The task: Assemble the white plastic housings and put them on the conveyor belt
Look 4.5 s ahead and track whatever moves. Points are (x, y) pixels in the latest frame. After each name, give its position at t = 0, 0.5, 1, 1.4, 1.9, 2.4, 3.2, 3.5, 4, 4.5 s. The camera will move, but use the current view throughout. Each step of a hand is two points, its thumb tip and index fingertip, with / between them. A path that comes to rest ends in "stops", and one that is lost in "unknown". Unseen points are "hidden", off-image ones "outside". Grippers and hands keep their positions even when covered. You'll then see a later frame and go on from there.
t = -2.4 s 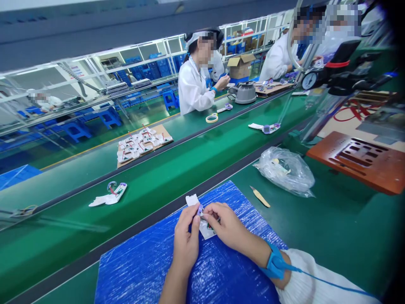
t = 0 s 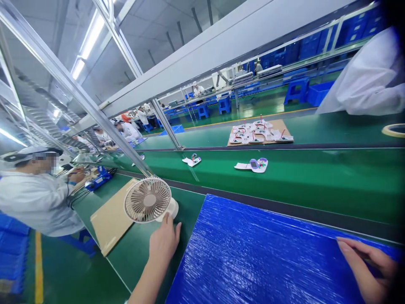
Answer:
white plastic housing with purple trim: hidden hidden (400, 185) (334, 177) (323, 214) (349, 230) (345, 232) (343, 232) (315, 223) (274, 166)
left hand: (175, 223)/(171, 220) (328, 244)/(331, 246) (310, 225)/(310, 245) (313, 224)/(318, 229) (312, 241)/(311, 228) (308, 229)/(300, 214) (310, 235)/(315, 223) (312, 237)/(319, 225) (313, 237)/(323, 228) (264, 161)/(262, 152)

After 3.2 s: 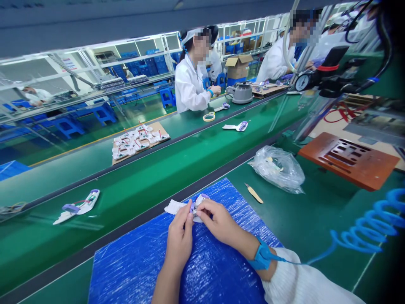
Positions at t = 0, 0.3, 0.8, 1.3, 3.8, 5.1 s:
white plastic housing with purple trim: (189, 209) (188, 209) (177, 214) (134, 181) (26, 220) (26, 220)
white plastic housing with purple trim: (236, 127) (236, 127) (236, 127) (236, 127) (186, 206) (183, 206)
left hand: (192, 214)/(193, 200) (192, 214)/(194, 200) (193, 214)/(196, 201) (140, 173)/(135, 165) (191, 205)/(184, 195) (193, 209)/(195, 196)
right hand: (198, 211)/(198, 219) (199, 212)/(199, 219) (196, 212)/(196, 219) (202, 204)/(204, 197) (197, 208)/(196, 208) (196, 206)/(196, 210)

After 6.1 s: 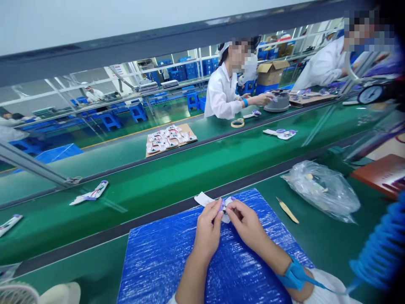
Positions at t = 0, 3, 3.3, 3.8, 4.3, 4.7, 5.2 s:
white plastic housing with purple trim: (216, 206) (130, 189) stops
white plastic housing with purple trim: (280, 133) (212, 229) (214, 218) (218, 213) stops
left hand: (222, 211)/(224, 198) (213, 207)/(206, 202) (213, 207)/(211, 205) (216, 211)/(216, 204) (215, 208)/(219, 197) stops

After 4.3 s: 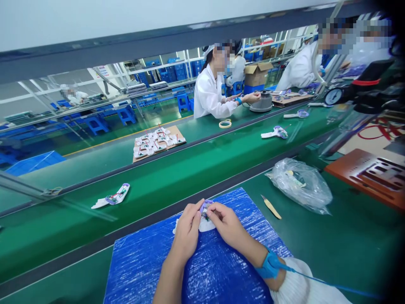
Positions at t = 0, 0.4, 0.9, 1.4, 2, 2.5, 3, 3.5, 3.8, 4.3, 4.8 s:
white plastic housing with purple trim: (201, 219) (201, 219) (200, 219) (200, 219) (200, 220) (153, 177) (133, 194) stops
white plastic housing with purple trim: (275, 133) (275, 133) (275, 133) (275, 133) (275, 133) (275, 133) (244, 141) (215, 202) (199, 212) (197, 214) (199, 217)
left hand: (200, 211)/(205, 200) (202, 213)/(206, 199) (202, 212)/(206, 199) (203, 213)/(207, 200) (204, 214)/(209, 201) (156, 170)/(151, 165) (236, 155)/(234, 147) (195, 210)/(200, 198) (213, 224)/(213, 220) (203, 214)/(195, 204) (208, 218)/(203, 204)
right hand: (207, 211)/(207, 217) (208, 211)/(207, 219) (208, 211)/(206, 216) (208, 212)/(208, 218) (208, 211)/(208, 213) (223, 195)/(220, 194) (240, 191)/(227, 191) (233, 192)/(231, 186) (216, 205)/(213, 204) (210, 210)/(211, 212) (209, 212)/(210, 216)

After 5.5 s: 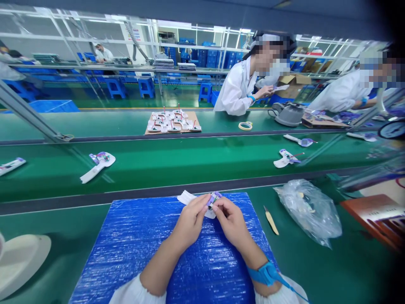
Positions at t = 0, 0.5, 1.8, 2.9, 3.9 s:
white plastic housing with purple trim: (204, 203) (204, 202) (84, 160) stops
white plastic housing with purple trim: (286, 159) (286, 159) (236, 175) (206, 192) (204, 201)
left hand: (207, 207)/(213, 196) (207, 207)/(213, 196) (217, 182)/(219, 172) (204, 200)/(203, 192) (205, 204)/(212, 194)
right hand: (214, 205)/(213, 211) (212, 204)/(210, 209) (269, 194)/(260, 188) (216, 200)/(210, 200) (212, 204)/(211, 210)

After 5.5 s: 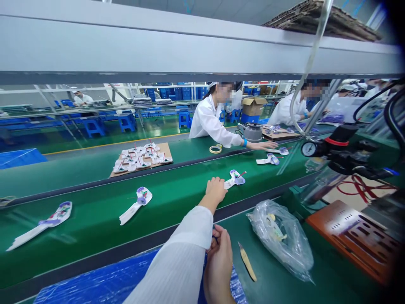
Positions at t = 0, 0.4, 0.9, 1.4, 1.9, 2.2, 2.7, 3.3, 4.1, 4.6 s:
white plastic housing with purple trim: (232, 181) (190, 218) (179, 245) (179, 253) (180, 251) (179, 251) (180, 251) (175, 239) (129, 203) (129, 203)
white plastic housing with purple trim: (268, 160) (268, 160) (268, 160) (268, 160) (268, 160) (268, 160) (268, 160) (268, 160) (224, 172) (212, 182)
left hand: (228, 191)/(225, 183) (175, 236)/(181, 224) (177, 275)/(181, 254) (162, 251)/(172, 252) (170, 255)/(174, 238) (168, 254)/(177, 235) (170, 258)/(179, 239) (161, 233)/(164, 217) (216, 181)/(215, 171) (213, 192)/(209, 186)

